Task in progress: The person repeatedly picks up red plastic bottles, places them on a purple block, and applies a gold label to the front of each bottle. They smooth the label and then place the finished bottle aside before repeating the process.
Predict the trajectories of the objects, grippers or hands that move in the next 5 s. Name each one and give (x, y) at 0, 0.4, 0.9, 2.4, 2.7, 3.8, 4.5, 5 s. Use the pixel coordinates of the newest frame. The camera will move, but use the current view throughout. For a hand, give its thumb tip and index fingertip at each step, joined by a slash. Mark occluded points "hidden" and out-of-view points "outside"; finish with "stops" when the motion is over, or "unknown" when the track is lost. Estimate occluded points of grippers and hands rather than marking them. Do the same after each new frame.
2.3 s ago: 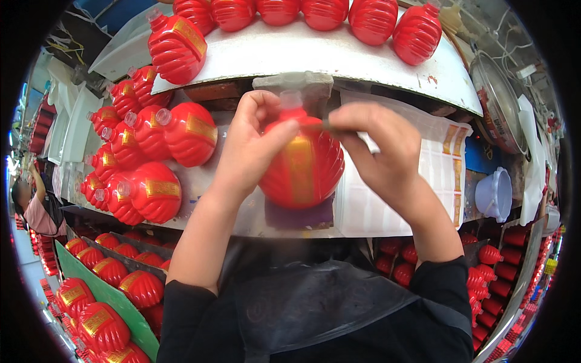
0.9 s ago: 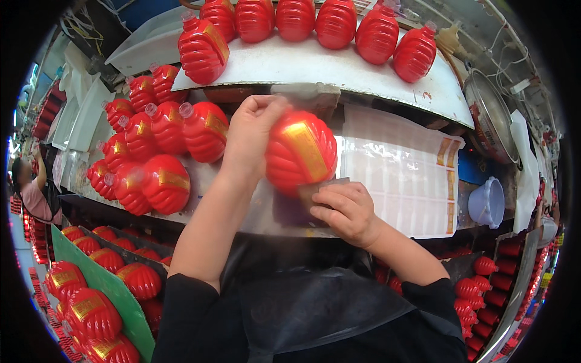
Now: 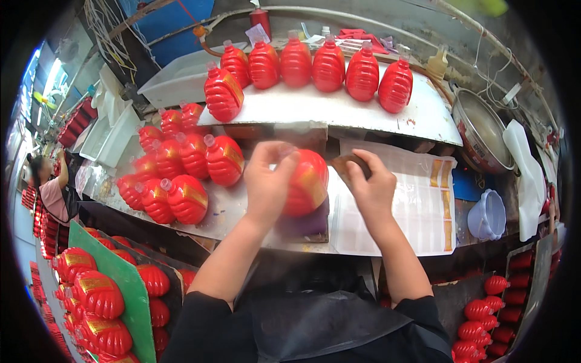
red ribbed plastic bottle: (300, 181) (244, 85) (227, 88) (262, 99) stops
red ribbed plastic bottle: hidden (460, 341) (440, 357) (289, 170) (305, 168) (306, 171) (279, 149) (275, 145)
flat brown scraper: (349, 168) (429, 258) hidden (337, 212) (383, 225) hidden hidden hidden
gold label with red characters: hidden hidden hidden hidden (445, 231) (392, 238) (297, 158) (294, 165)
left hand: (294, 148)/(288, 145) (235, 49)/(236, 50) (230, 55)/(219, 54) (293, 174)/(286, 155) (289, 179)/(277, 153) (296, 177)/(283, 151) (300, 162)/(290, 143) (300, 172)/(294, 143)
right hand: (350, 166)/(354, 154) (437, 237)/(430, 237) (459, 349)/(462, 357) (318, 162)/(324, 152) (387, 194)/(394, 183) (388, 264)/(388, 255) (315, 199)/(309, 185) (312, 206)/(309, 180)

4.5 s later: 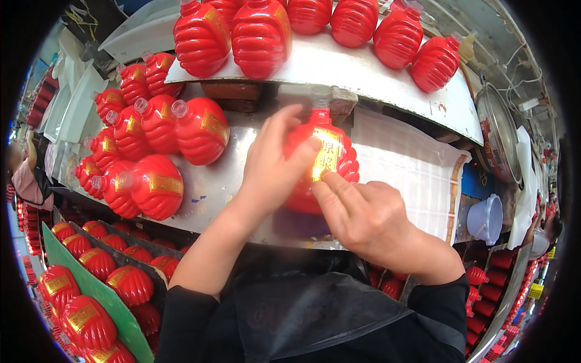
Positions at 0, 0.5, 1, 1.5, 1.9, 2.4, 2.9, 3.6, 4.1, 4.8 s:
flat brown scraper: hidden hidden (358, 206) (367, 224) (360, 225) (371, 219) (366, 221) (363, 224) (368, 209) (348, 146)
gold label with red characters: (326, 156) (321, 166) stops
left hand: (314, 144)/(296, 111) (314, 159)/(308, 116) (318, 174)/(318, 125) (310, 177)/(301, 126) (316, 177)/(302, 125) (289, 158)/(290, 120) (305, 173)/(294, 126) (311, 180)/(294, 126) (317, 178)/(317, 122) (316, 179)/(316, 123)
right hand: (335, 203)/(329, 185) (330, 211)/(331, 179) (335, 164)/(334, 130) (332, 181)/(342, 126) (326, 182)/(341, 125) (340, 169)/(340, 125) (337, 175)/(341, 125) (329, 183)/(341, 124) (334, 173)/(331, 127) (342, 131)/(331, 119)

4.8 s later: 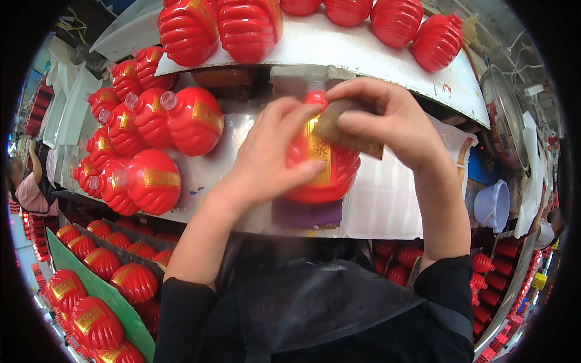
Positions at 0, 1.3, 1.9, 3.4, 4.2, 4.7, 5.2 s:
red ribbed plastic bottle: (318, 154) (317, 157) (315, 158) (313, 157) (308, 164) (305, 159) (310, 164)
flat brown scraper: (348, 129) (320, 121) (332, 99) (310, 226) (349, 154) (345, 122) (362, 142)
gold label with red characters: (319, 151) (322, 157) (315, 154) (314, 160) (322, 170) (316, 157) (330, 167)
left hand: (315, 165)/(312, 106) (295, 149)/(287, 98) (314, 145)/(290, 86) (313, 107)/(302, 87) (304, 116)/(295, 97) (285, 110)/(278, 97) (304, 131)/(294, 114)
right hand: (340, 113)/(328, 101) (316, 117)/(306, 96) (335, 94)/(331, 77) (325, 235)/(318, 232) (351, 147)/(351, 122) (348, 121)/(352, 101) (366, 140)/(374, 116)

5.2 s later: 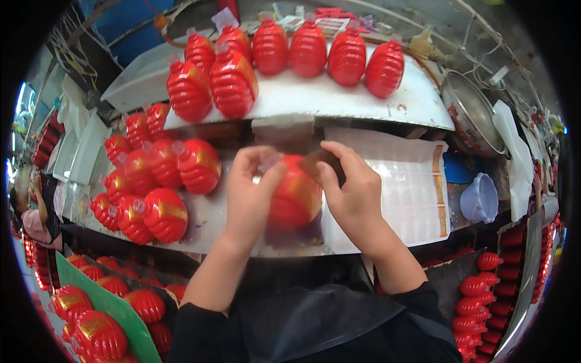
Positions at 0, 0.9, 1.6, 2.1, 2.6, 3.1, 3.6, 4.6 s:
red ribbed plastic bottle: (290, 192) (284, 72) (293, 66) (318, 81) stops
red ribbed plastic bottle: hidden hidden (410, 362) (426, 343) (367, 236) (288, 173) (281, 174) (291, 175)
flat brown scraper: (321, 165) (457, 307) (439, 335) (426, 352) (431, 249) (331, 222) (335, 218) (345, 208)
gold label with red characters: (307, 193) (293, 66) (304, 65) (332, 71) (332, 71) (332, 71) (332, 71) hidden
gold label with red characters: hidden hidden hidden hidden hidden (440, 218) (444, 218) (288, 146)
left hand: (278, 164)/(271, 153) (283, 26)/(276, 25) (284, 26)/(268, 17) (331, 123)/(338, 109) (349, 270)/(353, 183) (285, 193)/(255, 161) (271, 179)/(247, 150) (284, 176)/(261, 143)
right hand: (324, 163)/(327, 143) (467, 293)/(466, 289) (429, 360)/outside (440, 342)/(440, 347) (408, 217)/(413, 206) (314, 190)/(323, 160) (435, 249)/(438, 235) (328, 173)/(319, 166)

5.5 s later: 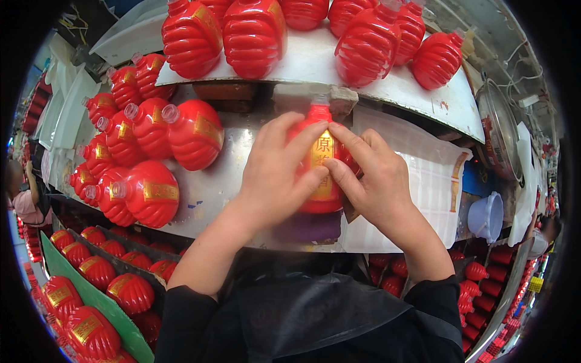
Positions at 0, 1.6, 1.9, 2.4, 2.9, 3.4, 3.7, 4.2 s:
flat brown scraper: (350, 205) (364, 225) (359, 227) (361, 226) (357, 226) (329, 157) (314, 213) (345, 108)
gold label with red characters: (322, 165) (334, 181) (335, 182) (334, 182) (333, 180) (329, 182) (326, 177) (329, 170)
left hand: (320, 170)/(319, 124) (298, 169)/(293, 125) (311, 179)/(296, 126) (311, 178)/(295, 124) (316, 181)/(296, 125) (317, 183)/(296, 126) (295, 161)/(289, 122) (317, 150)/(305, 100)
right hand: (333, 162)/(334, 128) (339, 172)/(344, 123) (332, 179)/(344, 124) (333, 181)/(345, 125) (332, 183)/(344, 131) (340, 151)/(335, 130) (327, 226)/(320, 222) (356, 105)/(350, 87)

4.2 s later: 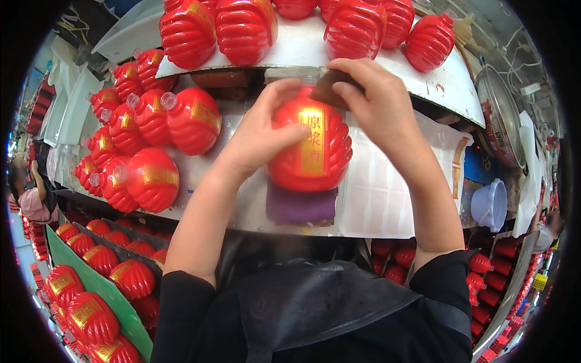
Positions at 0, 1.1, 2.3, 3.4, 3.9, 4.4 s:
red ribbed plastic bottle: (309, 145) (310, 159) (310, 144) (309, 149) (310, 147) (312, 160)
flat brown scraper: (334, 89) (359, 176) (332, 157) hidden (331, 94) (340, 122)
gold label with red characters: (311, 141) (316, 164) (315, 138) (317, 151) (314, 143) (317, 170)
left hand: (308, 130)/(297, 84) (319, 144)/(301, 90) (298, 146)/(277, 110) (291, 158)/(265, 108) (290, 99)/(298, 101) (287, 118)/(295, 112)
right hand: (345, 85)/(339, 68) (328, 115)/(326, 122) (341, 176)/(339, 171) (307, 124)/(295, 112) (340, 115)/(338, 95) (340, 124)/(336, 99)

